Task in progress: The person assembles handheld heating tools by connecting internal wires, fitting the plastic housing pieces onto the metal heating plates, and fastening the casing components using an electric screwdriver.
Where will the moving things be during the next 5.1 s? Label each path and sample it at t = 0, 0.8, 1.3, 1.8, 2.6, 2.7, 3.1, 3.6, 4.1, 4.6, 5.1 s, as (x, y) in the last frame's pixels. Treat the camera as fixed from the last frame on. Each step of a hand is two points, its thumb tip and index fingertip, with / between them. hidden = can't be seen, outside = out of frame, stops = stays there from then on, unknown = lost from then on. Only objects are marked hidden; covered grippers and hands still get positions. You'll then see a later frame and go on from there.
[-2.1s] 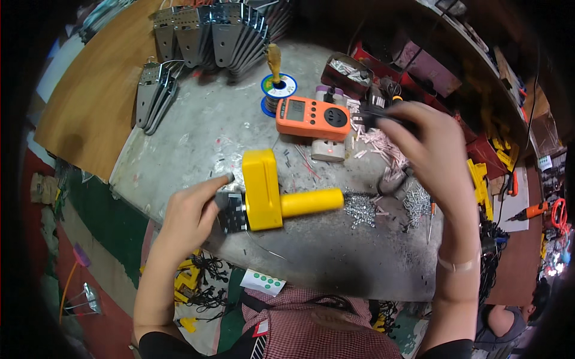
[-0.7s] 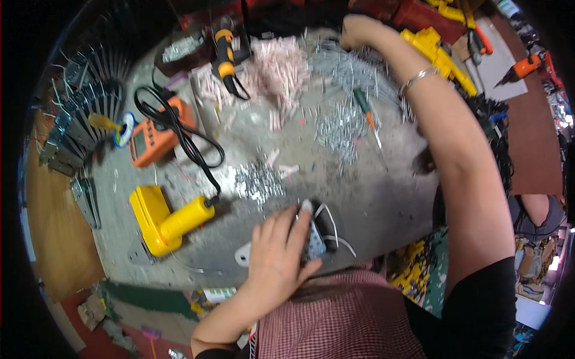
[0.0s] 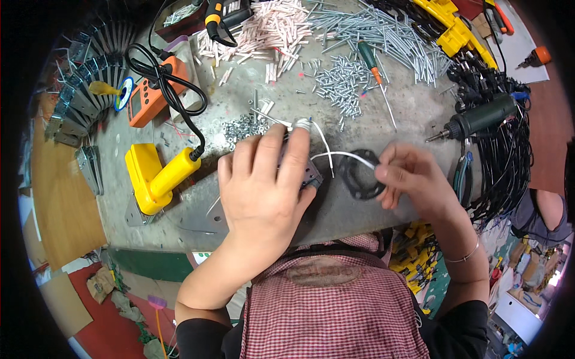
metal heating plate with perforated guard: (304, 173) (307, 192) (291, 201) (289, 197) (309, 194) stops
black plastic ring spacer: (361, 174) (330, 188) (322, 197) hidden hidden hidden hidden hidden hidden hidden hidden
yellow plastic housing half: hidden hidden hidden hidden (208, 216) (193, 222) (187, 210) (259, 179) (277, 185) (274, 169) (361, 177)
long silver screws: hidden hidden hidden hidden hidden hidden hidden (292, 159) (339, 165) hidden hidden
left hand: (297, 189)/(301, 131) (312, 215)/(323, 145) (322, 219)/(324, 167) (336, 220)/(343, 169) (174, 242)/(207, 183) (154, 246)/(193, 185) (148, 245)/(194, 172) (264, 217)/(257, 159) (294, 197)/(261, 159) (291, 208)/(267, 162) (315, 222)/(317, 160)
right hand: (376, 166)/(382, 168) (342, 191)/(350, 171) (434, 95)/(439, 96) (494, 5)/outside (337, 49)/(328, 40) (331, 44)/(326, 38) (267, 110)/(260, 97) (300, 166)/(311, 129) (354, 171)/(347, 139) (344, 188)/(313, 180) (396, 188)/(388, 158)

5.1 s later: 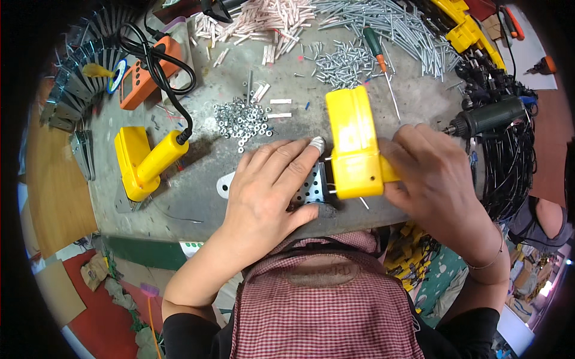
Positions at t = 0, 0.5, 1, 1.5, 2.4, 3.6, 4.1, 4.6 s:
metal heating plate with perforated guard: (304, 187) (309, 191) (238, 190) (231, 191) (227, 194) (280, 188) (286, 202) (286, 204)
black plastic ring spacer: hidden (329, 185) hidden hidden hidden (308, 189) stops
yellow plastic housing half: (359, 169) (357, 172) (342, 174) (339, 174) (328, 177) (333, 181) stops
dark green electric screwdriver: (490, 117) (490, 117) (490, 117) (497, 111) (457, 148) (458, 150) (453, 152) (459, 153)
left hand: (308, 214)/(313, 148) (312, 215)/(315, 152) (316, 218)/(365, 180) (311, 208)/(353, 150) (309, 218)/(334, 166) (288, 196)/(275, 186) (279, 197)/(282, 178) (281, 195)/(285, 180)
right hand: (396, 183)/(390, 150) (383, 200)/(384, 159) (458, 138)/(478, 124) (501, 114)/(514, 119) (505, 139)/(484, 114) (498, 140)/(480, 116) (498, 137)/(479, 114) (504, 142)/(486, 116)

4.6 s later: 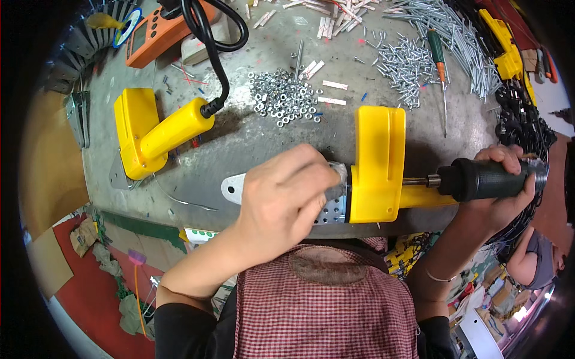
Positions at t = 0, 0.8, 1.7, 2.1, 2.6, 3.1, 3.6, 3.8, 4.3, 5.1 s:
metal heating plate with perforated guard: (321, 201) (300, 192) (297, 177) (298, 173) (297, 175) (296, 173) (297, 171) (293, 173) (292, 174) (298, 171)
black plastic ring spacer: (349, 194) (346, 191) (346, 190) (344, 190) (346, 190) (344, 190) (343, 189) (337, 189) (340, 192) (346, 188)
yellow plastic housing half: (377, 188) (374, 188) (374, 185) (373, 185) (375, 185) (374, 186) (372, 184) (365, 185) (369, 185) (374, 182)
dark green electric screwdriver: (490, 179) (482, 211) (480, 207) (480, 207) (487, 203) (487, 203) (481, 205) (479, 208) (486, 203) (491, 201)
left hand: (319, 192)/(330, 177) (266, 153)/(271, 127) (321, 222)/(319, 214) (313, 224)/(321, 210) (314, 218)/(327, 206) (313, 218)/(324, 206) (312, 219)/(321, 207) (311, 221)/(320, 208) (312, 224)/(325, 209) (312, 220)/(311, 212)
right hand: (532, 183)/(521, 153) (523, 219)/(518, 183) (523, 218)/(518, 188) (520, 222)/(517, 188) (523, 228)/(526, 175) (527, 236)/(527, 177) (524, 222)/(518, 190) (525, 221)/(518, 196) (527, 218)/(526, 168) (531, 232)/(529, 174)

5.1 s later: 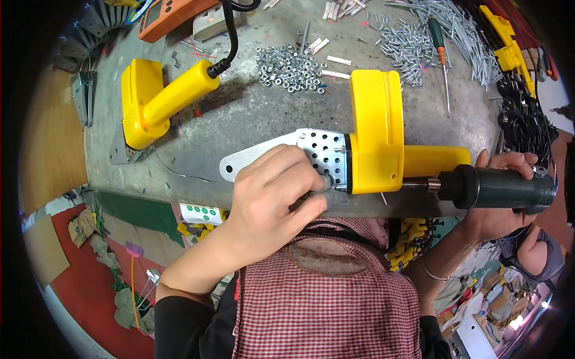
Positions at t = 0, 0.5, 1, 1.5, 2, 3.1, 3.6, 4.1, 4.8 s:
assembled yellow heating tool with black cord: (146, 118) (146, 118) (146, 118) (146, 118) (146, 118) (146, 118) (146, 118) (188, 207) hidden
metal heating plate with perforated guard: (300, 146) (295, 144) (294, 147) (313, 159) (359, 151) (308, 157) (308, 157) (308, 157) (355, 147)
black plastic ring spacer: (349, 163) (340, 165) (340, 172) (344, 165) (399, 145) hidden hidden hidden hidden
yellow plastic housing half: (377, 160) (371, 161) (370, 167) (374, 160) (417, 155) (400, 162) (400, 162) (400, 162) (393, 168)
dark green electric screwdriver: (496, 188) (486, 193) (485, 191) (514, 185) (511, 116) stops
left hand: (313, 197)/(312, 187) (318, 200)/(317, 190) (314, 199)/(324, 188) (313, 200)/(322, 163) (290, 184)/(282, 130) (218, 225)/(192, 207) (146, 169)/(117, 143) (215, 208)/(206, 178) (193, 248)/(201, 231)
right hand: (539, 217)/(533, 156) (532, 210)/(524, 183) (536, 201)/(524, 177) (550, 189)/(536, 149) (466, 143)/(468, 145) (225, 223)/(221, 218) (144, 50)/(156, 38) unknown

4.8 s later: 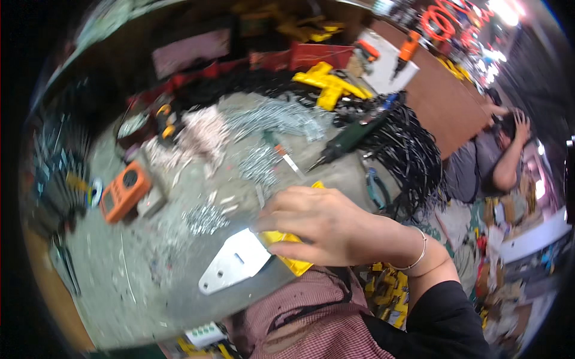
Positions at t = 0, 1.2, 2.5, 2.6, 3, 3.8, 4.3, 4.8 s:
metal heating plate with perforated guard: (256, 249) hidden (192, 283) stops
yellow plastic housing half: (289, 244) (232, 260) stops
black power cord: hidden (447, 105) (306, 170) (302, 165) (298, 163) (300, 166) (303, 163) (306, 161)
small white insulating sleeve: hidden hidden hidden hidden hidden (218, 229) (226, 233) (224, 239)
left hand: outside (220, 284)/(214, 250) (257, 291)/(265, 265) (198, 252)/(205, 221) (174, 182)/(173, 166) (224, 231)/(197, 205) (230, 238)/(203, 210) (238, 239)/(204, 216)
right hand: (282, 248)/(270, 228) (455, 96)/(453, 95) (300, 270)/(294, 263) (293, 249)/(292, 245) (272, 224)/(272, 226) (265, 242)/(266, 242) (268, 240)/(271, 242) (271, 249)/(271, 251)

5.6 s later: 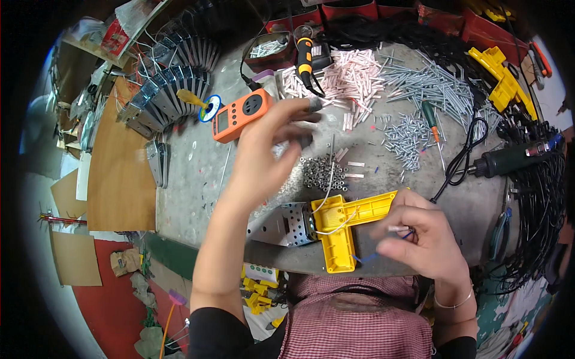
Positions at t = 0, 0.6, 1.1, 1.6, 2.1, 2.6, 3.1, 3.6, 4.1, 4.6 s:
black power cord: (461, 162) (456, 162) (457, 167) (457, 169) (452, 166) (449, 170) (446, 170) (447, 171) stops
small white insulating sleeve: (397, 229) (402, 204) (398, 204) (409, 201) (411, 202) (412, 225) hidden hidden hidden hidden
small white insulating sleeve: hidden (319, 166) (328, 197) (337, 205) (343, 207) (344, 210) (346, 215) (345, 219) (344, 223) (342, 227)
left hand: (307, 151)/(317, 118) (323, 176)/(322, 142) (335, 208)/(326, 164) (330, 212)/(325, 172) (336, 214)/(337, 181) (349, 219)/(335, 182) (349, 227)/(334, 190) (362, 232)/(356, 214) (346, 245)/(359, 215) (342, 241)/(342, 202)
right hand: (374, 251)/(377, 221) (373, 215)/(380, 212) (367, 217)/(378, 214) (374, 203)/(380, 208) (372, 202)/(376, 206) (374, 229)/(382, 231) (375, 228)/(385, 228) (390, 223)/(395, 226) (376, 236)/(384, 234) (371, 239)/(379, 232)

